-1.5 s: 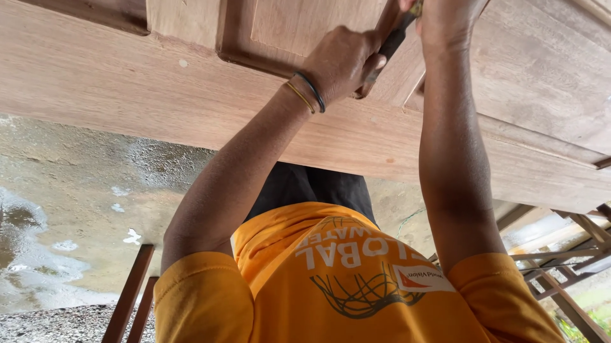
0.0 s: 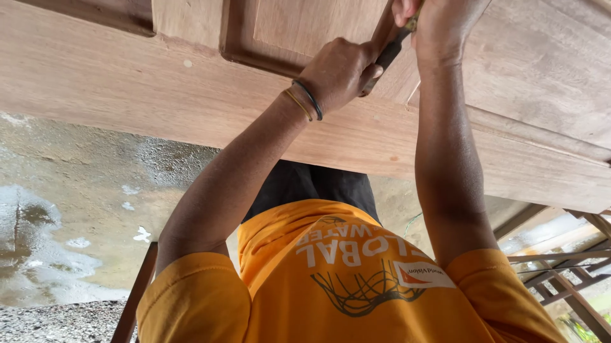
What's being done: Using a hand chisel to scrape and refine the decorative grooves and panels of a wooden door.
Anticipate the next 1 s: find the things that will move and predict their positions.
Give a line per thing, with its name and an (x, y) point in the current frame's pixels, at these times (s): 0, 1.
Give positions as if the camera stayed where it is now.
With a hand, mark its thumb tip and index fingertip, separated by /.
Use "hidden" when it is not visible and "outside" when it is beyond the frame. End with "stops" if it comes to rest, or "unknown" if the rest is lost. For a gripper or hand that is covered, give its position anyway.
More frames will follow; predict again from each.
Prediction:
yellow-handled wood chisel: (411, 26) (439, 78)
left hand: (381, 71)/(372, 62) (376, 80)/(366, 76)
right hand: outside/(421, 4) (523, 61)/(470, 64)

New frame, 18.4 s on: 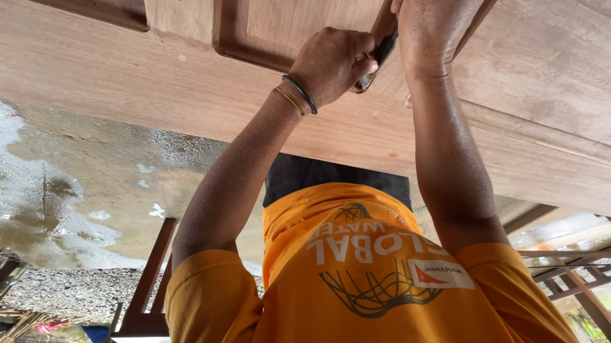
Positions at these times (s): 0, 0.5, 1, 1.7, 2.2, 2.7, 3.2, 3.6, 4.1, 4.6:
yellow-handled wood chisel: (394, 36) (423, 33) (453, 64) (457, 93) (362, 28) (303, 82) (289, 84) (271, 79) (267, 77) (260, 95)
left hand: (372, 62)/(357, 63) (377, 66)/(372, 65) (377, 75)/(376, 73) (327, 69)/(326, 73) (344, 86)/(338, 71) (337, 87)/(331, 98) (332, 89)/(331, 98) (336, 90)/(333, 102) (336, 91)/(335, 102) (341, 97)/(337, 107)

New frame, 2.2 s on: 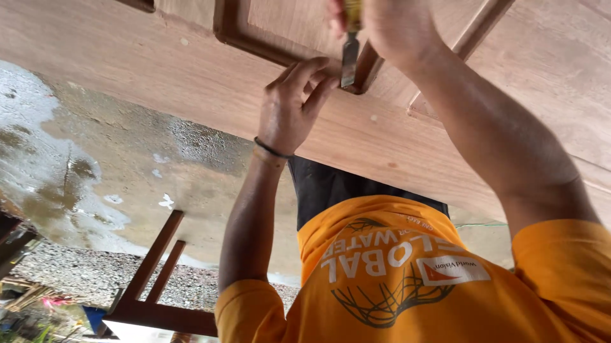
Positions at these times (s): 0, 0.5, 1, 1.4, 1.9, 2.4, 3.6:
yellow-handled wood chisel: (353, 19) (290, 71) (274, 71) (255, 63) (252, 62) (245, 80) (270, 63)
left hand: (333, 79)/(327, 63) (326, 80)/(321, 93) (321, 83)/(321, 93) (325, 84)/(323, 97) (325, 85)/(324, 97) (330, 93)/(328, 103) (329, 89)/(322, 104)
right hand: outside (193, 33)/(261, 55) (191, 37)/(250, 56) (196, 36)/(239, 63) (196, 40)/(250, 67) (190, 72)/(220, 76) (209, 36)/(256, 61)

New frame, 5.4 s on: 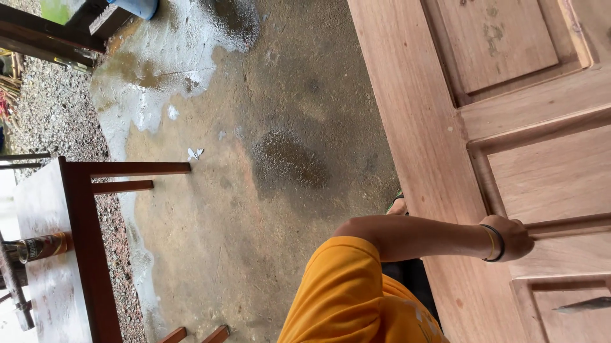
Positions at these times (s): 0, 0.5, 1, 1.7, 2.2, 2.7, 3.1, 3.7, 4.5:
yellow-handled wood chisel: hidden hidden outside outside (595, 276) (592, 272) (586, 290) (595, 301) outside
left hand: (507, 243)/(512, 251) (494, 245)/(507, 250) (530, 249)/(520, 249) (523, 224)/(510, 219) (534, 246)/(530, 250) (533, 246)/(532, 252) (526, 250)/(526, 254) (543, 247)/(541, 249) (493, 237)/(484, 236)

